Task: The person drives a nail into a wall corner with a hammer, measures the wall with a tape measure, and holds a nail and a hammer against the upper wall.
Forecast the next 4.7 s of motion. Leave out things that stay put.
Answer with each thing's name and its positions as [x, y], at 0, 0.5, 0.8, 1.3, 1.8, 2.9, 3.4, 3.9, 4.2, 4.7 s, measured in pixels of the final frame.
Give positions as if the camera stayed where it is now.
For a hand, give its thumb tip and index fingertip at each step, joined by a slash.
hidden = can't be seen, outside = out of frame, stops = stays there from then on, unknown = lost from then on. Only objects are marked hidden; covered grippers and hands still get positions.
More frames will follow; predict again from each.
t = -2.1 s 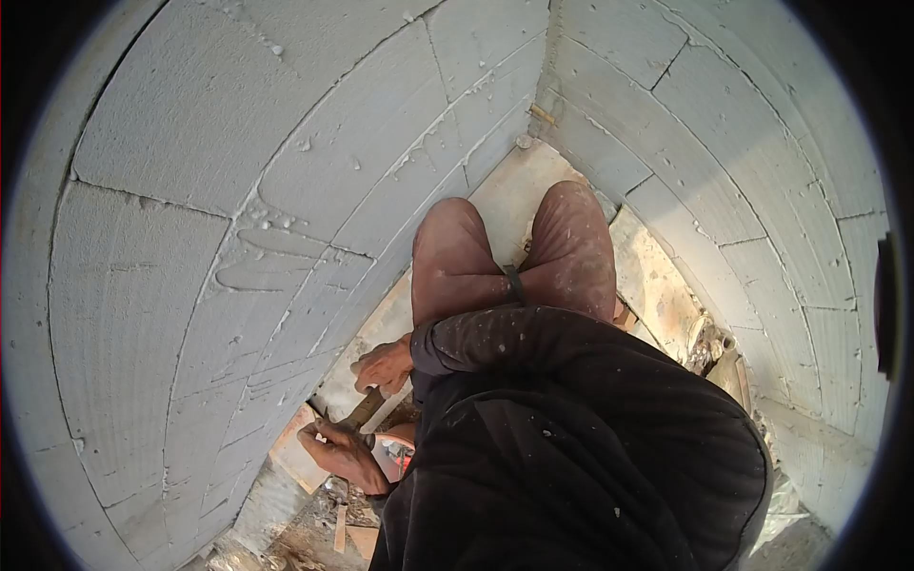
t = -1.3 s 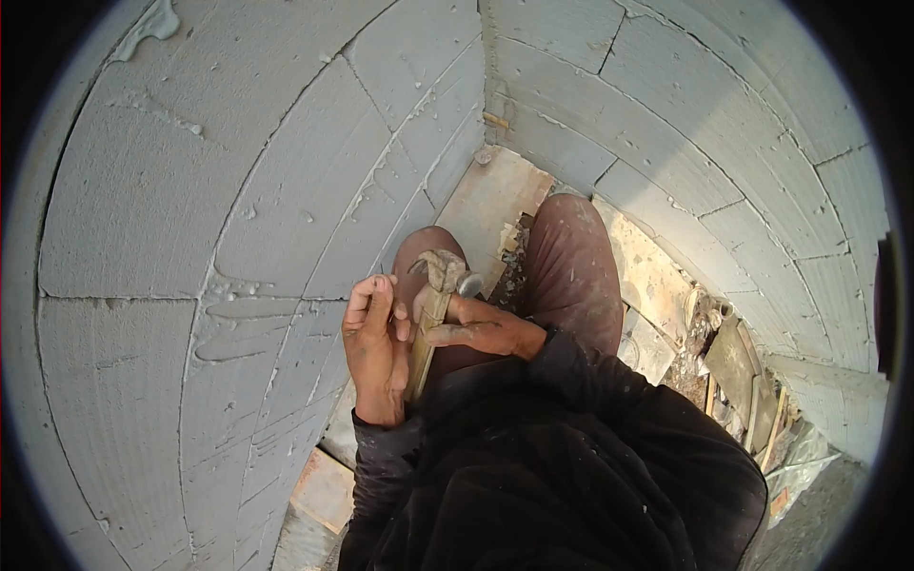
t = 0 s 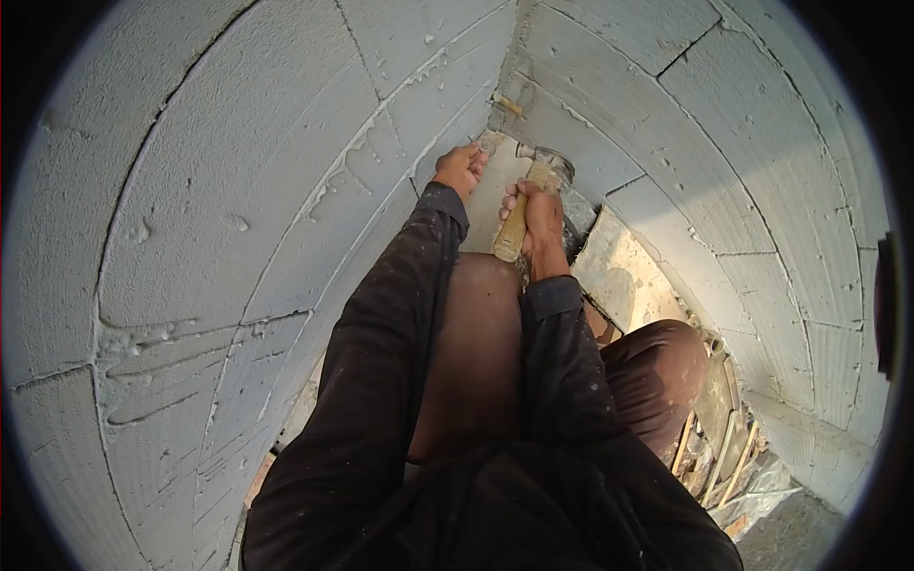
claw hammer with wooden handle: [526, 204] [521, 201] [522, 199] [518, 169] [509, 160] [498, 157] [512, 162] [498, 170] [483, 176] [475, 174]
metal plumb bob: [487, 143] hidden hidden hidden hidden hidden hidden [449, 205] [422, 235] [409, 245]
left hand: [476, 143]/[473, 145] [479, 133]/[479, 133] [479, 128]/[479, 125] [482, 122]/[484, 123] [485, 122]/[492, 130] [490, 138]/[491, 130] [491, 156]/[502, 158] [462, 208]/[467, 207] [435, 237]/[443, 235] [423, 245]/[430, 241]
right hand: [522, 181]/[520, 182] [521, 172]/[518, 174] [519, 173]/[514, 176] [518, 150]/[511, 154] [512, 142]/[507, 142] [502, 138]/[492, 138] [519, 147]/[514, 148] [505, 151]/[502, 149] [493, 157]/[490, 155] [483, 150]/[480, 151]

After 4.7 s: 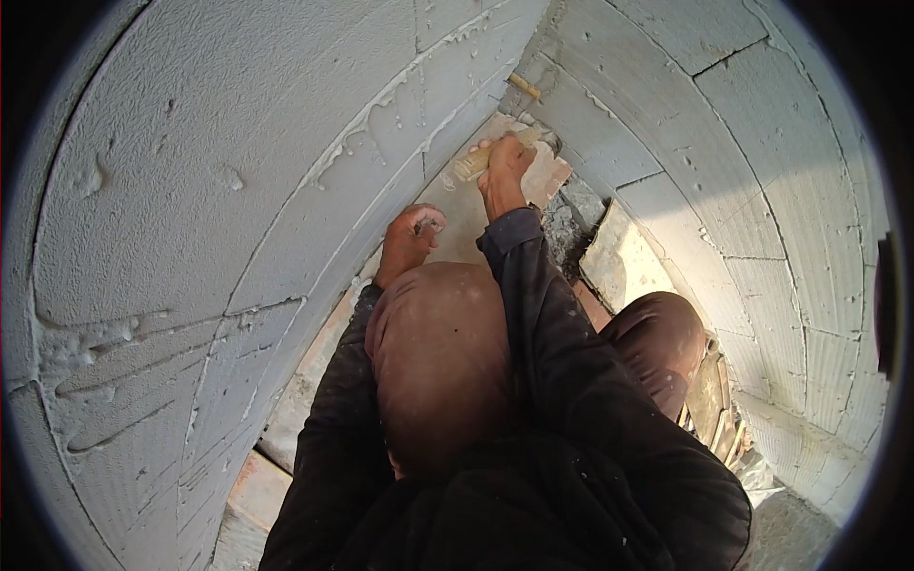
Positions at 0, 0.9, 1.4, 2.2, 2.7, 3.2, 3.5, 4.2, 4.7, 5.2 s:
claw hammer with wooden handle: [493, 154] [488, 154] [481, 144] [475, 148] [475, 148] [478, 147] [478, 148] [514, 217] stops
metal plumb bob: [424, 226] [422, 225] [423, 226] [425, 228] [429, 229] [433, 226] [432, 228] [458, 191] [476, 165] [477, 148]
left hand: [432, 228]/[441, 223] [429, 229]/[441, 223] [431, 232]/[442, 225] [433, 233]/[445, 226] [434, 230]/[447, 224] [440, 230]/[451, 225] [440, 230]/[451, 225] [472, 192]/[474, 191] [486, 161]/[489, 163] [488, 149]/[489, 149]
right hand: [504, 129]/[500, 131] [497, 134]/[496, 134] [496, 122]/[492, 125] [489, 127]/[484, 130] [501, 134]/[479, 128] [487, 127]/[477, 128] [484, 129]/[478, 131] [545, 189]/[560, 184] [574, 298]/[576, 293] [547, 331]/[548, 328]

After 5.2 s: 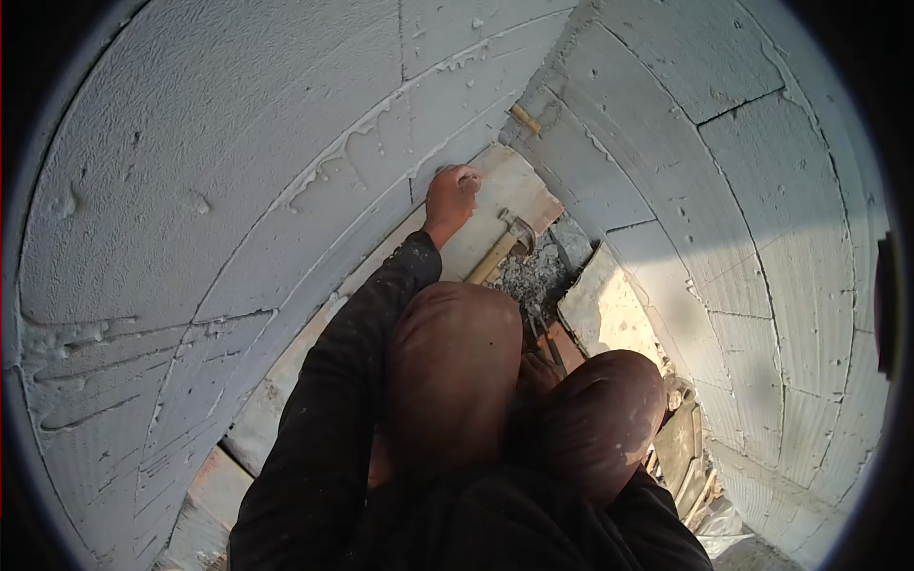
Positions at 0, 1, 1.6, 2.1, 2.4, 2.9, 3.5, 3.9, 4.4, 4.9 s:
red and black tape measure: hidden hidden hidden hidden hidden hidden [613, 318] [643, 254] [622, 259] [607, 275]
metal plumb bob: [466, 178] [479, 173] [484, 167] [485, 165] [486, 164] [485, 165] [496, 157] stops
left hand: [477, 181]/[479, 181] [484, 174]/[487, 170] [489, 169]/[493, 165] [495, 167]/[496, 158] [496, 169]/[497, 159] [494, 168]/[494, 155] [491, 227]/[495, 218] [580, 254]/[585, 232] [613, 254]/[609, 214] [589, 260]/[569, 238]
right hand: [518, 368]/[520, 365] [571, 377]/[574, 376] [577, 368]/[579, 368] [579, 367]/[581, 367] [580, 366]/[582, 366] [580, 362]/[583, 363] [613, 312]/[611, 309] [659, 254]/[656, 221] [630, 263]/[642, 207] [591, 293]/[614, 254]

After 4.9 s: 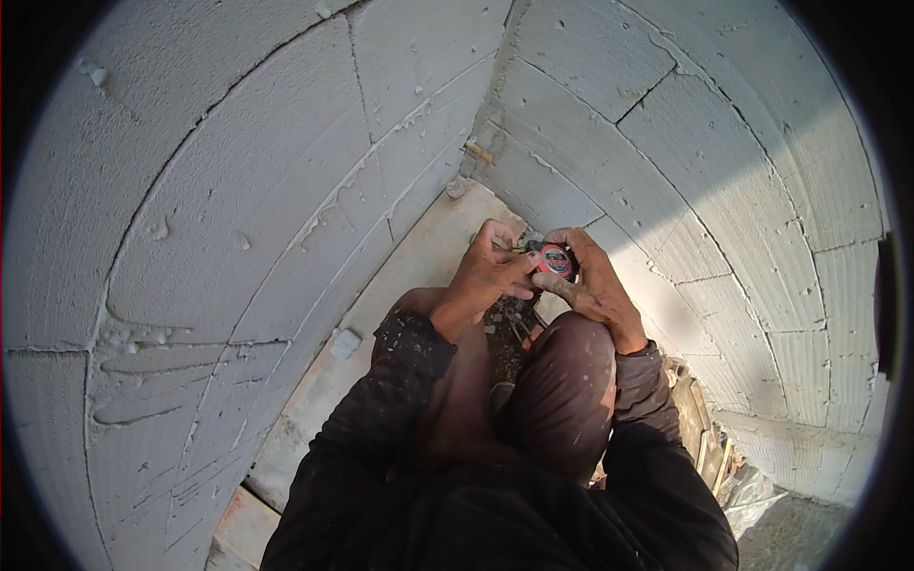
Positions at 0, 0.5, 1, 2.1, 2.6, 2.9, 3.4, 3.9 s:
red and black tape measure: [551, 263] [578, 287] [591, 264] [559, 231] [553, 230] stops
left hand: [534, 254]/[517, 241] [494, 222]/[478, 228] [472, 173]/[450, 162] [478, 143]/[477, 139] [472, 142]/[474, 137] [476, 139]/[475, 133] [466, 149]/[462, 128] [301, 204]/[247, 203]
right hand: [539, 278]/[553, 245] [572, 287]/[566, 290] [581, 247]/[579, 258] [549, 220]/[553, 215] [541, 219]/[551, 215] [537, 217]/[548, 214] [534, 217]/[545, 215] [534, 217]/[539, 216]

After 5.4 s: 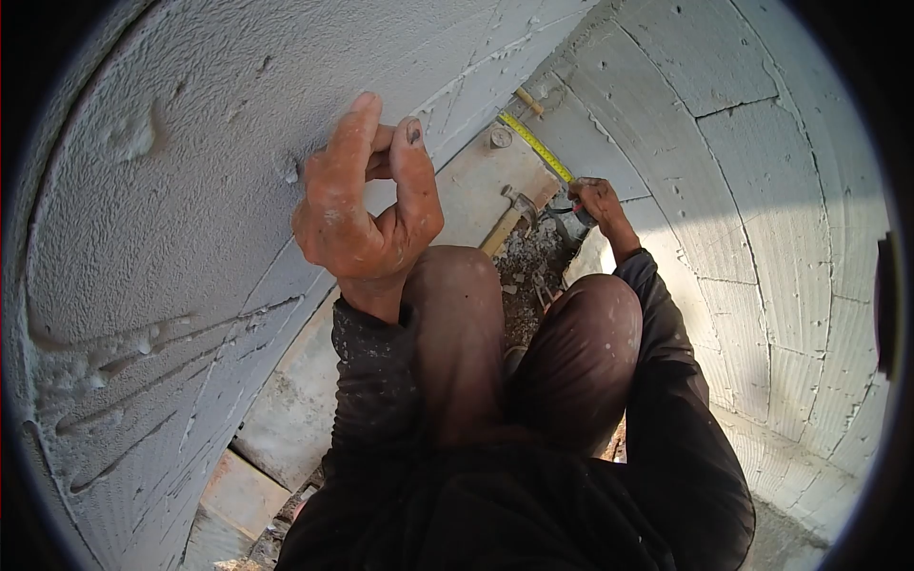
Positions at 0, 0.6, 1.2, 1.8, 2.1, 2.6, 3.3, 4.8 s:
left hand: [404, 123]/[365, 97] [404, 123]/[369, 98] [403, 123]/[377, 100] [401, 124]/[388, 104] [400, 124]/[386, 104] [401, 129]/[389, 102] [401, 131]/[395, 106] [481, 169]/[471, 147]

